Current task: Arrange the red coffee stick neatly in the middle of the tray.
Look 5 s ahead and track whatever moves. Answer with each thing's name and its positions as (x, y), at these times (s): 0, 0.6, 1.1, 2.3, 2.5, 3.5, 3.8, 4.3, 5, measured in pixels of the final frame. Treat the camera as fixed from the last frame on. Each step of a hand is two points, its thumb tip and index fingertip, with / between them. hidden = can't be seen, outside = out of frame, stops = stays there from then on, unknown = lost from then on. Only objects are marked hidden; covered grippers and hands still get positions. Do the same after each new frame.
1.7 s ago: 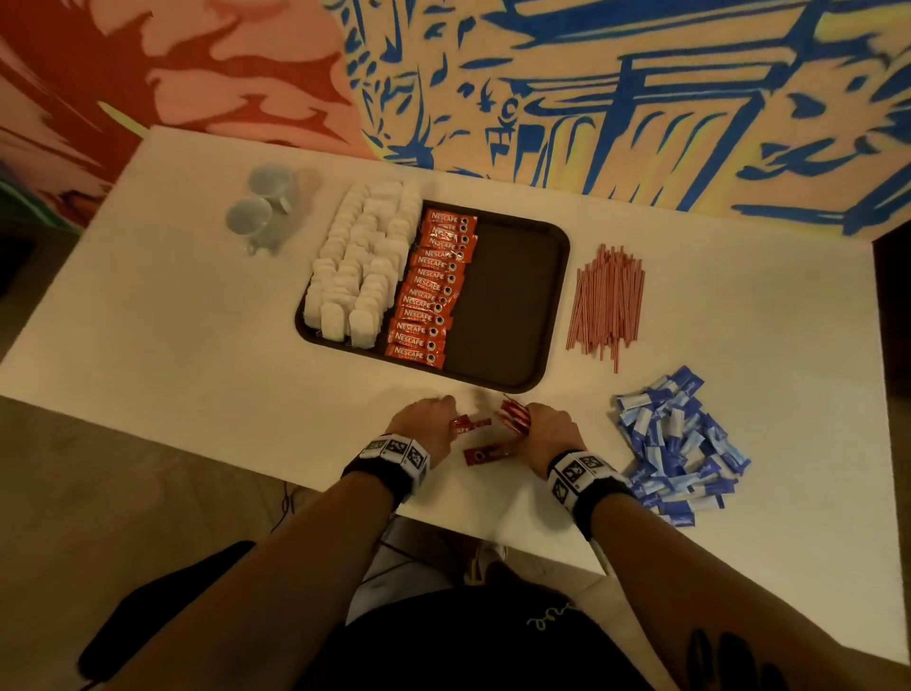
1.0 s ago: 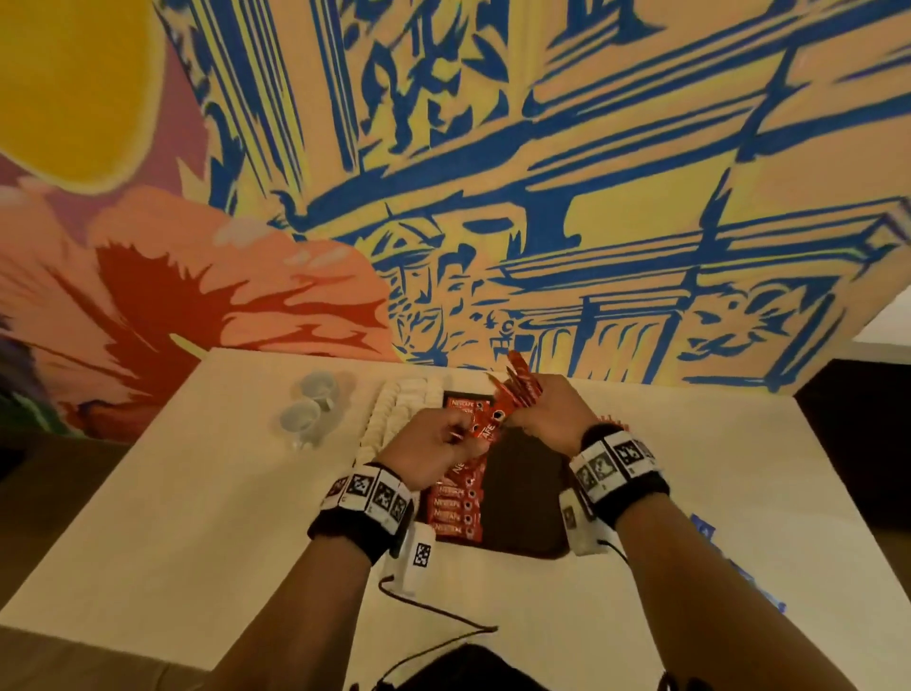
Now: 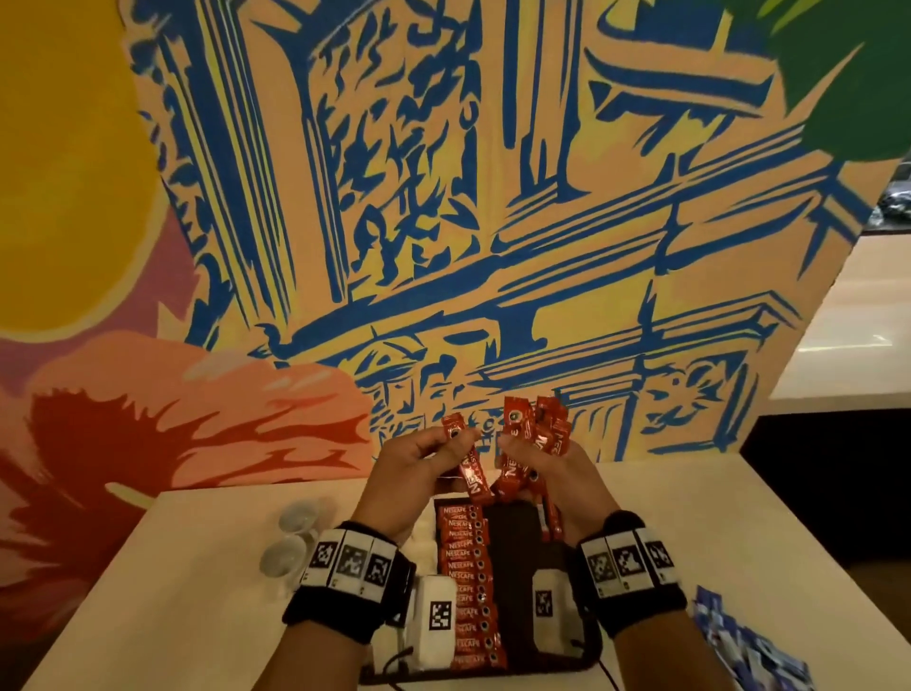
bunch of red coffee sticks: (535, 435) (516, 470) (560, 515) (550, 503) (540, 495) (547, 511) (549, 515) (545, 509) (509, 500)
red Nescafe coffee stick: (467, 457) (478, 467) (418, 477) (474, 485) (466, 481) hidden hidden hidden hidden
red Nescafe coffee stick: hidden hidden hidden hidden (512, 505) (467, 498) (469, 503) (464, 484) hidden
red Nescafe coffee stick: hidden hidden hidden hidden hidden (519, 526) (521, 529) (502, 499) (477, 497)
left hand: (471, 435)/(477, 439) (470, 482)/(466, 476) (409, 495)/(406, 489) (480, 491)/(476, 492) (514, 509)/(512, 508) (463, 505)/(459, 495) (459, 517)/(459, 506) (489, 494)/(493, 507) (485, 511)/(481, 498)
right hand: (500, 436)/(499, 438) (478, 477)/(475, 471) (531, 500)/(534, 501) (523, 502)/(530, 508) (511, 492)/(516, 502) (525, 495)/(526, 516) (526, 504)/(528, 523) (516, 507)/(524, 510) (482, 496)/(480, 521)

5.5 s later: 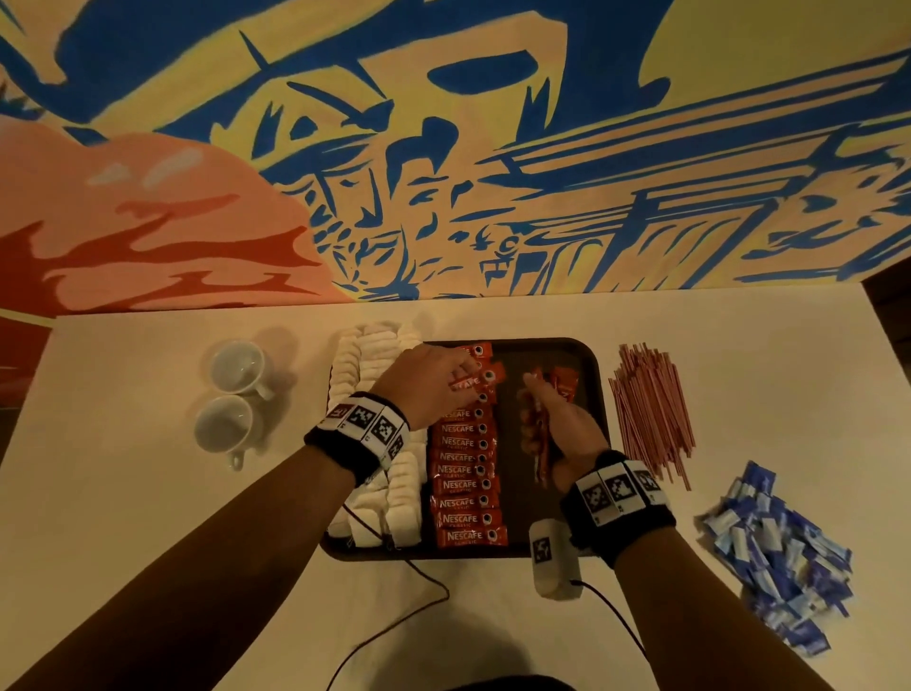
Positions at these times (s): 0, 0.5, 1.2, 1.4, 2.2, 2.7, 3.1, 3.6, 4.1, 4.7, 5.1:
bunch of red coffee sticks: (552, 403) (557, 407) (537, 410) (543, 413) (572, 411) (571, 421) (568, 422) (569, 412) (576, 433) (578, 473) (564, 453)
red Nescafe coffee stick: hidden hidden (501, 407) (494, 402) (444, 376) (467, 381) (467, 379) hidden hidden hidden hidden
red Nescafe coffee stick: hidden hidden hidden hidden hidden hidden hidden (520, 435) (501, 440) (482, 490) (476, 480)
left hand: (478, 391)/(476, 367) (463, 385)/(466, 368) (498, 389)/(498, 380) (481, 382)/(483, 385) (444, 381)/(440, 364) (459, 403)/(458, 384) (457, 392)/(455, 374) (525, 441)/(520, 410) (479, 433)/(488, 413) (457, 471)/(457, 460) (479, 497)/(487, 458)
right hand: (522, 381)/(514, 398) (538, 397)/(523, 400) (497, 422)/(502, 423) (506, 421)/(507, 424) (551, 426)/(535, 409) (552, 412)/(538, 410) (547, 414)/(534, 411) (535, 405)/(533, 411) (518, 455)/(517, 442) (521, 496)/(524, 486) (525, 477)/(530, 483)

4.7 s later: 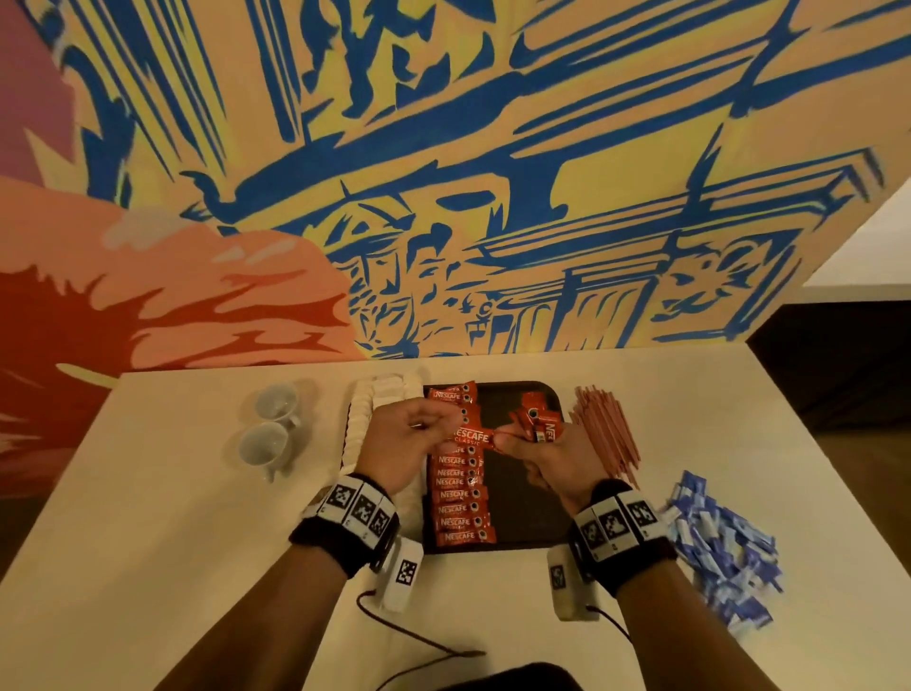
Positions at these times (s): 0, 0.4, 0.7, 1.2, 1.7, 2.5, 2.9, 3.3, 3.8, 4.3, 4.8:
bunch of red coffee sticks: (537, 422) (529, 421) (544, 412) (502, 377) (484, 379) (500, 392) (513, 399) (511, 405) (503, 442) (520, 440) (514, 436)
red Nescafe coffee stick: (474, 436) (469, 445) (455, 437) hidden hidden hidden hidden hidden hidden hidden hidden
red Nescafe coffee stick: hidden hidden hidden hidden hidden (487, 416) (490, 408) (478, 421) (463, 470) (459, 448) (460, 444)
left hand: (457, 420)/(457, 413) (472, 455)/(476, 430) (447, 440)/(447, 428) (453, 439)/(447, 422) (443, 408)/(439, 394) (476, 384)/(475, 380) (467, 387)/(472, 386) (461, 416)/(460, 401) (471, 472)/(471, 457) (458, 448)/(455, 439) (456, 446)/(452, 432)
right hand: (500, 439)/(502, 438) (504, 440)/(507, 445) (527, 437)/(519, 430) (493, 395)/(486, 393) (483, 392)/(475, 390) (479, 395)/(469, 405) (499, 393)/(493, 414) (494, 408)/(498, 425) (483, 462)/(495, 472) (510, 441)/(503, 449) (506, 437)/(501, 443)

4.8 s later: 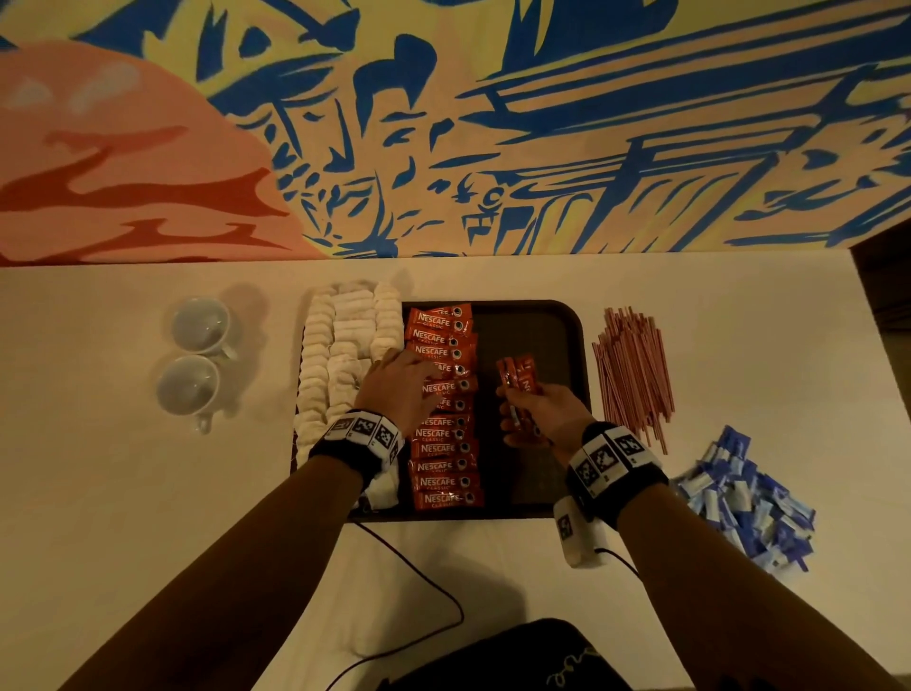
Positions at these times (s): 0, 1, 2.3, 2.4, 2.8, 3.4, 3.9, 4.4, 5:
bunch of red coffee sticks: (518, 388) (488, 297) (494, 290) (488, 295) (498, 328) (532, 361) (518, 406) (503, 423) (502, 380)
red Nescafe coffee stick: hidden hidden hidden hidden (460, 337) (454, 412) (437, 427) (443, 461) (444, 410)
left hand: (441, 390)/(438, 369) (421, 331)/(425, 307) (434, 309)/(430, 294) (445, 298)/(444, 279) (438, 325)/(435, 311) (419, 434)/(437, 429) (448, 430)/(446, 409) (448, 475)/(451, 428) (440, 412)/(442, 388)
right hand: (507, 390)/(500, 393) (477, 306)/(476, 323) (486, 306)/(476, 306) (477, 309)/(471, 312) (480, 321)/(464, 341) (483, 386)/(520, 387) (466, 423)/(502, 441) (484, 455)/(480, 450) (492, 394)/(483, 384)

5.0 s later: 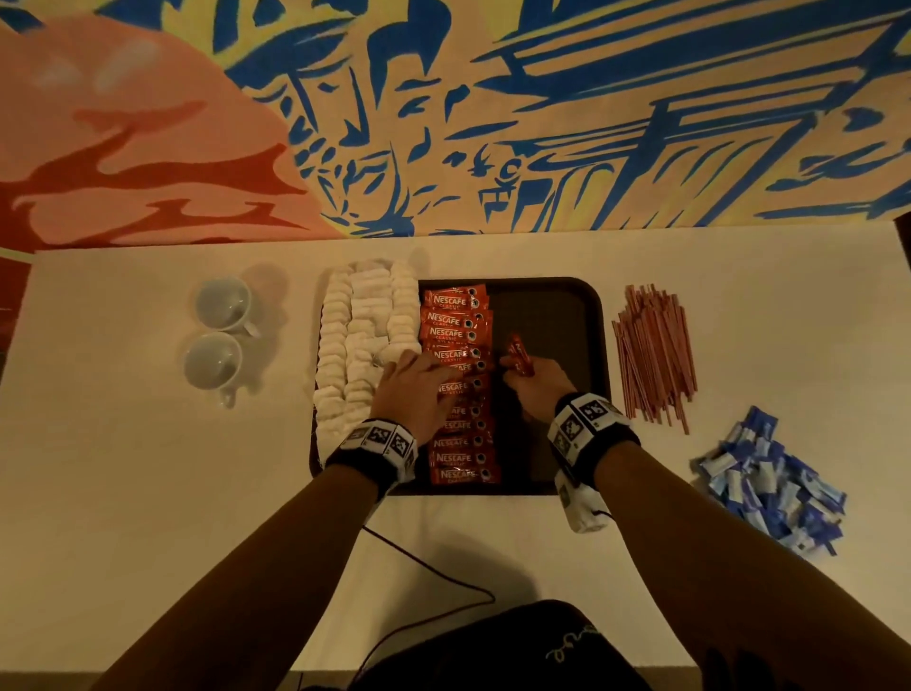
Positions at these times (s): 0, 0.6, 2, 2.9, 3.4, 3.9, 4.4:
bunch of red coffee sticks: (518, 358) (529, 369) (572, 361) (567, 401) (556, 407) (545, 423) (512, 466)
red Nescafe coffee stick: hidden (502, 360) (444, 381) (461, 425) (461, 423) hidden hidden
red Nescafe coffee stick: hidden hidden hidden hidden hidden (488, 436) (465, 478)
left hand: (456, 389)/(458, 365) (472, 365)/(473, 339) (437, 389)/(436, 367) (449, 431)/(449, 406) (453, 421)/(451, 397) (453, 411)/(457, 387) (449, 435)/(463, 430)
right hand: (508, 371)/(499, 362) (510, 379)/(493, 376) (555, 366)/(538, 373) (550, 404)/(531, 410) (545, 413)/(527, 419) (512, 434)/(499, 436) (478, 501)/(473, 490)

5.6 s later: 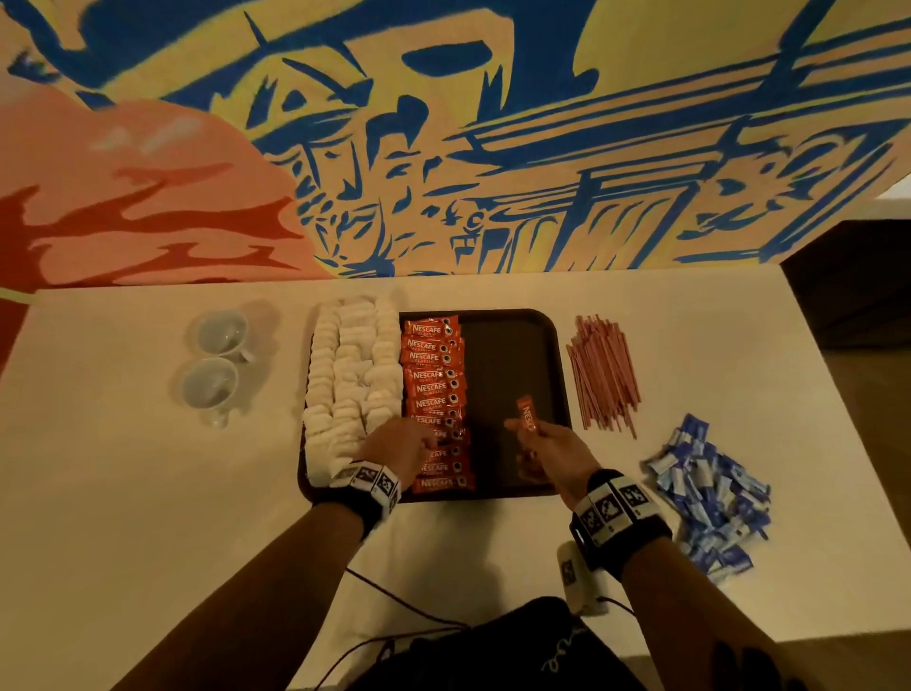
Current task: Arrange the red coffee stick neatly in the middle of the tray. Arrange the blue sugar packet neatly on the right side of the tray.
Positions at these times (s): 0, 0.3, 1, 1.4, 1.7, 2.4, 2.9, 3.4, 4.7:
bunch of red coffee sticks: (527, 420) (518, 424) (481, 425) (449, 445) (448, 448) hidden hidden hidden hidden
left hand: (427, 442)/(436, 440) (439, 432)/(441, 423) (453, 455)/(455, 442) (444, 444)/(455, 430) (429, 456)/(431, 454) (430, 437)/(423, 442) (555, 519)/(563, 518) (707, 516)/(656, 462) (700, 459)/(699, 468)
right hand: (522, 426)/(507, 422) (504, 433)/(504, 422) (462, 444)/(453, 436) (464, 453)/(458, 440) (479, 460)/(466, 453) (501, 429)/(495, 417) (670, 516)/(681, 491) (764, 531)/(784, 481) (736, 434)/(733, 455)

